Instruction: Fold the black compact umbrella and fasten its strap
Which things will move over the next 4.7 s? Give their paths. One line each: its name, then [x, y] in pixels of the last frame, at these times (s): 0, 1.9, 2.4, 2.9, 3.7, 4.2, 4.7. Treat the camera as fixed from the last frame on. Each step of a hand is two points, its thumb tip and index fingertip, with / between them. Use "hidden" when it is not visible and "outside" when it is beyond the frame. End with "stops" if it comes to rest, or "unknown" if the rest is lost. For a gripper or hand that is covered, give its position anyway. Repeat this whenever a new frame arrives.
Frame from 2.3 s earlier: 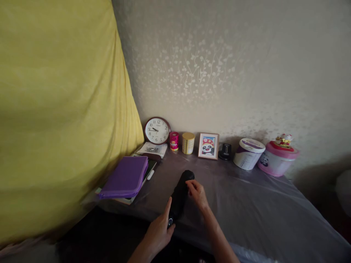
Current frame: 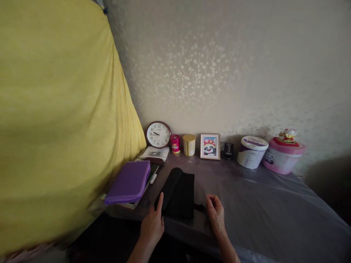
black compact umbrella: [175, 194] [186, 195] [188, 192] [192, 196] [193, 202] stops
left hand: [159, 218]/[161, 194] [176, 217]/[174, 225] [183, 217]/[182, 204] [183, 217]/[179, 202] [183, 225]/[181, 199] [179, 228]/[182, 204] unknown

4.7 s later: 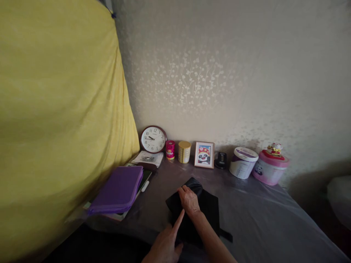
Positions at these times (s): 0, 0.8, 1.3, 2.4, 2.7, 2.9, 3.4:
right hand: [181, 191]/[178, 193] [185, 193]/[182, 190] [193, 186]/[191, 180] [199, 211]/[199, 201] [179, 202]/[180, 191] [175, 203]/[177, 192] [174, 204]/[175, 194]

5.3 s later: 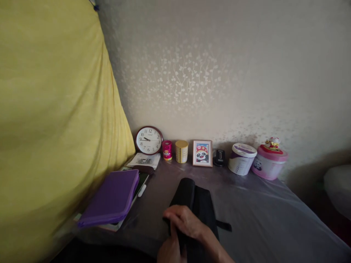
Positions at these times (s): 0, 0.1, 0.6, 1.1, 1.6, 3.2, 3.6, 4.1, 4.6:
left hand: [181, 245]/[174, 221] [180, 247]/[170, 220] [180, 244]/[171, 219] [181, 245]/[171, 220] [181, 244]/[171, 220] [181, 241]/[171, 217] [180, 238]/[171, 218] [178, 233]/[171, 216] [179, 232]/[170, 216]
right hand: [170, 213]/[168, 217] [192, 199]/[187, 197] [213, 208]/[214, 206] [208, 206]/[207, 207] [183, 193]/[183, 188] [184, 187]/[180, 183] [202, 183]/[199, 181] [210, 196]/[207, 195] [206, 194]/[204, 197]

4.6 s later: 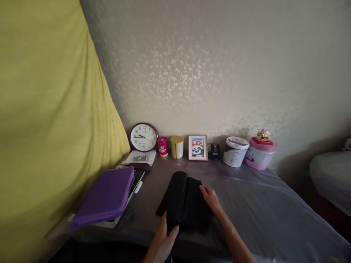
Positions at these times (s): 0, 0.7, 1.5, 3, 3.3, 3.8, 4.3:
left hand: [176, 224]/[167, 209] [176, 228]/[167, 211] [175, 231]/[164, 209] [174, 229]/[165, 209] [173, 225]/[164, 208] stops
right hand: [201, 186]/[199, 190] [190, 176]/[188, 177] [174, 181]/[175, 176] [189, 186]/[184, 185] [204, 192]/[200, 191] [201, 188]/[199, 193] [199, 185]/[199, 192]

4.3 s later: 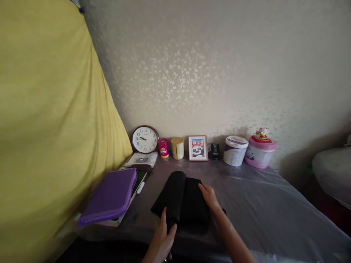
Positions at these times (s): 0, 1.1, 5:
left hand: [173, 221]/[164, 206] [174, 229]/[166, 213] [177, 228]/[169, 212]
right hand: [199, 184]/[199, 191] [172, 185]/[171, 182] [179, 188]/[179, 183]

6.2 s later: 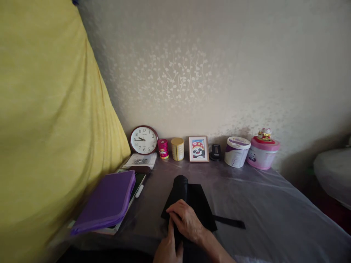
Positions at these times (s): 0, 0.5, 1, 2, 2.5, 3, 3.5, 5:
right hand: [172, 211]/[165, 212] [175, 187]/[171, 188] [200, 183]/[199, 179] [188, 204]/[186, 198] [171, 208]/[170, 199] [169, 212]/[164, 208] [172, 211]/[165, 209] [189, 204]/[188, 198]

